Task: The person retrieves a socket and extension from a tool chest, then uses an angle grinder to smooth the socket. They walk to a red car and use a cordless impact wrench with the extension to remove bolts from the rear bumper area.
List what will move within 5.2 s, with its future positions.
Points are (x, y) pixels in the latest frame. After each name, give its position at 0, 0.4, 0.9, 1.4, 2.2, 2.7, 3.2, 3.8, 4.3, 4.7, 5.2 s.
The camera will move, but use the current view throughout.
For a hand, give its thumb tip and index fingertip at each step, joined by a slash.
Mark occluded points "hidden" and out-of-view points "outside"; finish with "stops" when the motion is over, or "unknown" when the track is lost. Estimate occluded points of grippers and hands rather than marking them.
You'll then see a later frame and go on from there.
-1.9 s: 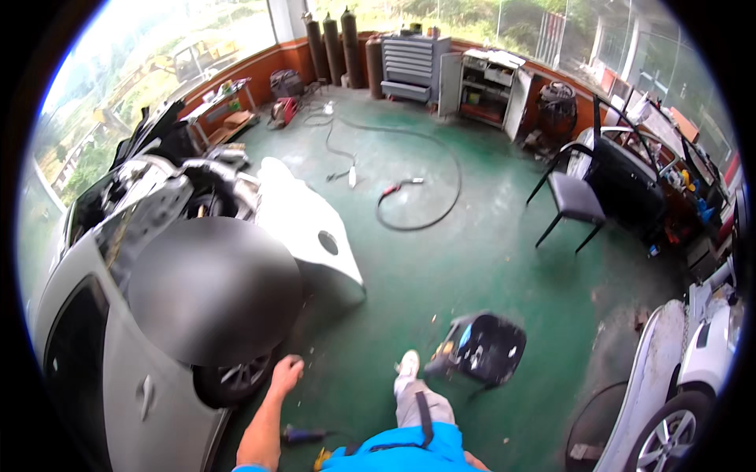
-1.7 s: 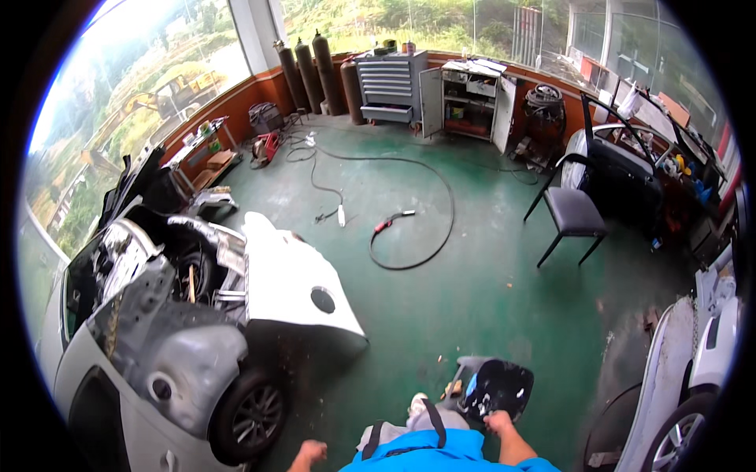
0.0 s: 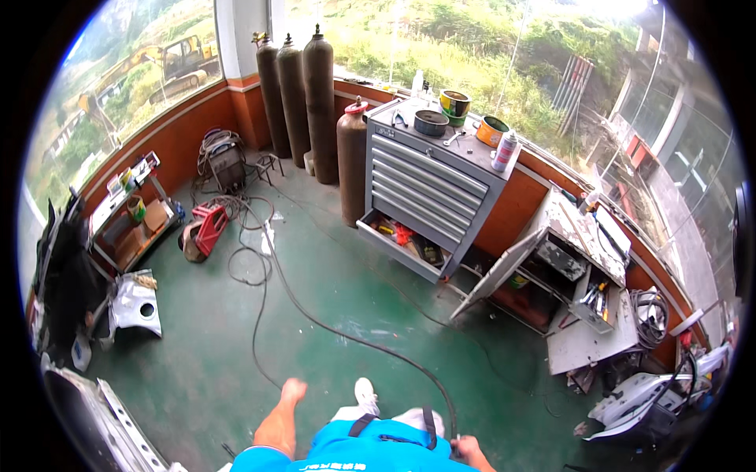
grey socket-set drawer: (426, 172) (426, 172) (409, 119) (393, 153) (387, 190) (393, 210) stops
short chrome socket: hidden hidden (457, 224) (397, 171) (380, 161) stops
left hand: (306, 386)/(302, 389) (362, 212)/(360, 215) (382, 163)/(392, 169) (369, 183)/(375, 191) (340, 200)/(344, 210) (338, 200)/(341, 209) (338, 201)/(342, 209) (339, 201)/(342, 211) (340, 202)/(344, 209) (341, 200)/(345, 209) (345, 198)/(348, 206)
right hand: (450, 441)/(453, 445) (432, 384)/(433, 388) (453, 229)/(456, 231) (393, 178)/(396, 176) (376, 163)/(383, 166) (373, 164)/(377, 160) (373, 171)/(376, 164) (386, 171)/(388, 176) (382, 165)/(386, 172) (384, 168)/(392, 172) (390, 164)/(397, 171)

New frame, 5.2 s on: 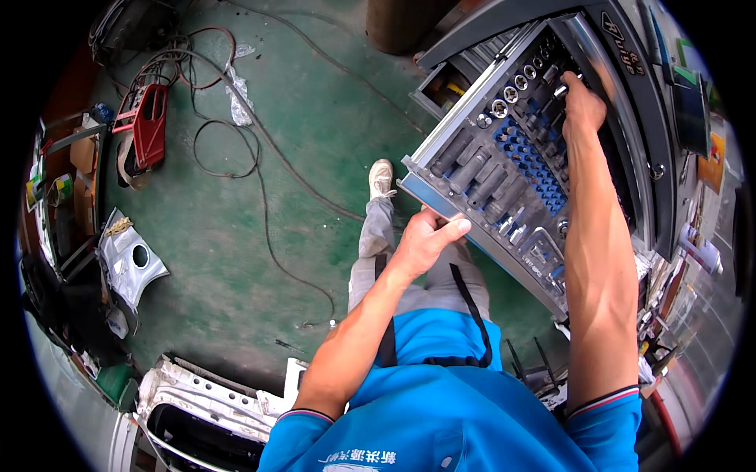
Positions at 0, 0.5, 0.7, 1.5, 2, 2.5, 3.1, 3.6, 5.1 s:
grey socket-set drawer: (520, 171) (520, 171) (520, 171) (520, 171) (540, 180) (590, 205) (603, 244) (603, 244) hidden
deep chrome socket: (562, 88) (570, 74) (566, 79) (479, 267) (495, 261) (566, 278) (505, 446) outside outside
long chrome extension bar: (607, 250) (607, 250) (607, 250) (584, 236) (648, 321) (575, 422) (457, 446) (457, 470) outside
left hand: (465, 223)/(461, 222) (450, 215)/(449, 212) (438, 227)/(433, 226) (493, 279)/(501, 254) (512, 276)/(507, 254) (566, 295)/(566, 278) (506, 449)/(507, 443) outside outside
right hand: (563, 75)/(566, 90) (560, 70)/(564, 87) (563, 85)/(560, 94) (572, 230)/(570, 228) (636, 302)/(624, 306) (569, 403)/(560, 400) (442, 439)/(437, 436) (443, 466)/(444, 461) outside

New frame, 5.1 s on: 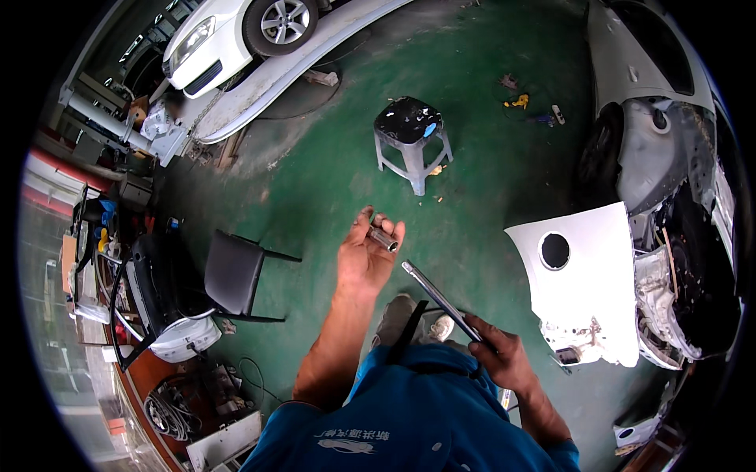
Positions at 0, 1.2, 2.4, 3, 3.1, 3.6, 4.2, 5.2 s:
deep chrome socket: (382, 238) (469, 43) (471, 83) (473, 100) stops
long chrome extension bar: (446, 307) (491, 68) (516, 73) (493, 94) (492, 86) (481, 73) (480, 70) (485, 81)
blue angle grinder: (542, 119) (542, 119) (542, 119) (542, 119) (542, 119) (546, 128) (546, 124) (511, 78)
left hand: (362, 214)/(371, 209) (458, 27)/(464, 32) (468, 84)/(467, 85) (492, 88)/(492, 90) (493, 84)/(493, 86) (483, 70)/(484, 73) (482, 70)/(482, 72) (493, 80)/(492, 80)
right hand: (474, 347)/(471, 318) (511, 82)/(506, 80) (518, 74)/(516, 77) (498, 100)/(496, 103) (506, 101)/(505, 104) (548, 121)/(549, 128) (546, 120)/(547, 124) (512, 71)/(511, 74)

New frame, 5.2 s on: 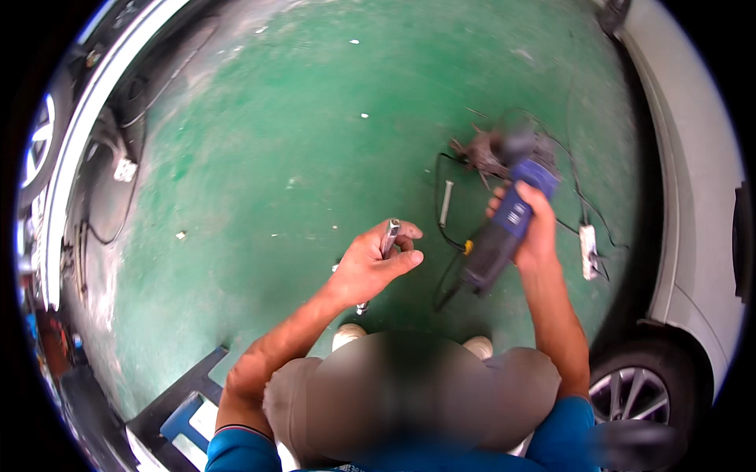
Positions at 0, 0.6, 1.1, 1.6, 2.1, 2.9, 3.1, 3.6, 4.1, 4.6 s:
long chrome extension bar: (380, 260) (425, 292) (345, 248) (363, 251) (369, 254) (366, 260) (368, 260) (367, 262) stops
blue angle grinder: (512, 215) (499, 220) (507, 230) (481, 243) (468, 245) (464, 247) (461, 247) (461, 248) (479, 250) (471, 250)
left hand: (423, 257)/(421, 238) (466, 296)/(458, 278) (361, 231)/(356, 244) (377, 253)/(369, 246) (380, 256)/(376, 244) (379, 261)/(376, 248) (380, 261)/(377, 248) (378, 263)/(377, 250) (375, 259)/(372, 257) (373, 258)/(376, 264)
right hand: (528, 189)/(515, 187) (505, 199)/(494, 200) (495, 252)/(497, 234) (474, 278)/(485, 253) (465, 279)/(477, 256) (464, 277)/(478, 254) (463, 278)/(477, 255) (464, 279)/(477, 255) (474, 282)/(484, 254) (470, 281)/(484, 255)

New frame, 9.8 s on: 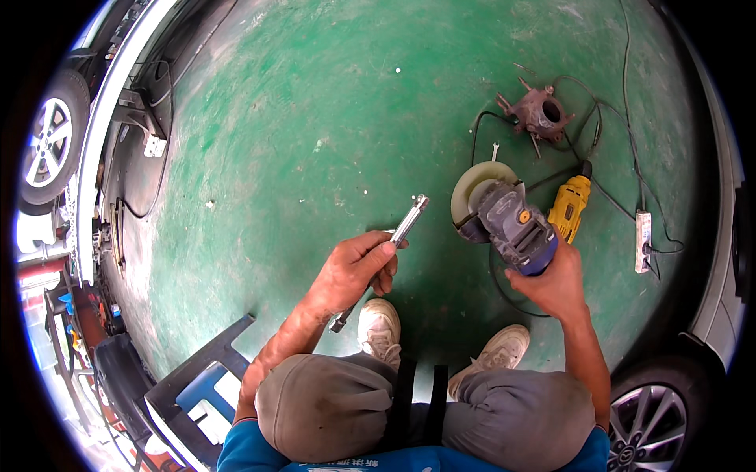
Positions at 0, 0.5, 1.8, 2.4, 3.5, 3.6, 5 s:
deep chrome socket: (389, 231) (389, 231) (389, 231) (389, 231) (389, 231) (389, 231) (86, 212)
long chrome extension bar: (382, 261) (384, 261) (381, 265) (395, 261) (400, 282) (400, 282) (529, 260)
blue angle grinder: (517, 230) (504, 232) (524, 226) (553, 217) (597, 275) (597, 278) (694, 236)
left hand: (390, 244)/(402, 248) (392, 242)/(406, 248) (378, 234)/(399, 246) (406, 260)/(401, 252) (371, 242)/(370, 220) (361, 246)/(359, 228) (145, 241)/(164, 221)
right hand: (513, 270)/(534, 234) (505, 269)/(524, 235) (515, 267)/(532, 231) (529, 248)/(541, 224) (605, 256)/(607, 259) (603, 261)/(606, 265) (529, 296)/(533, 272)

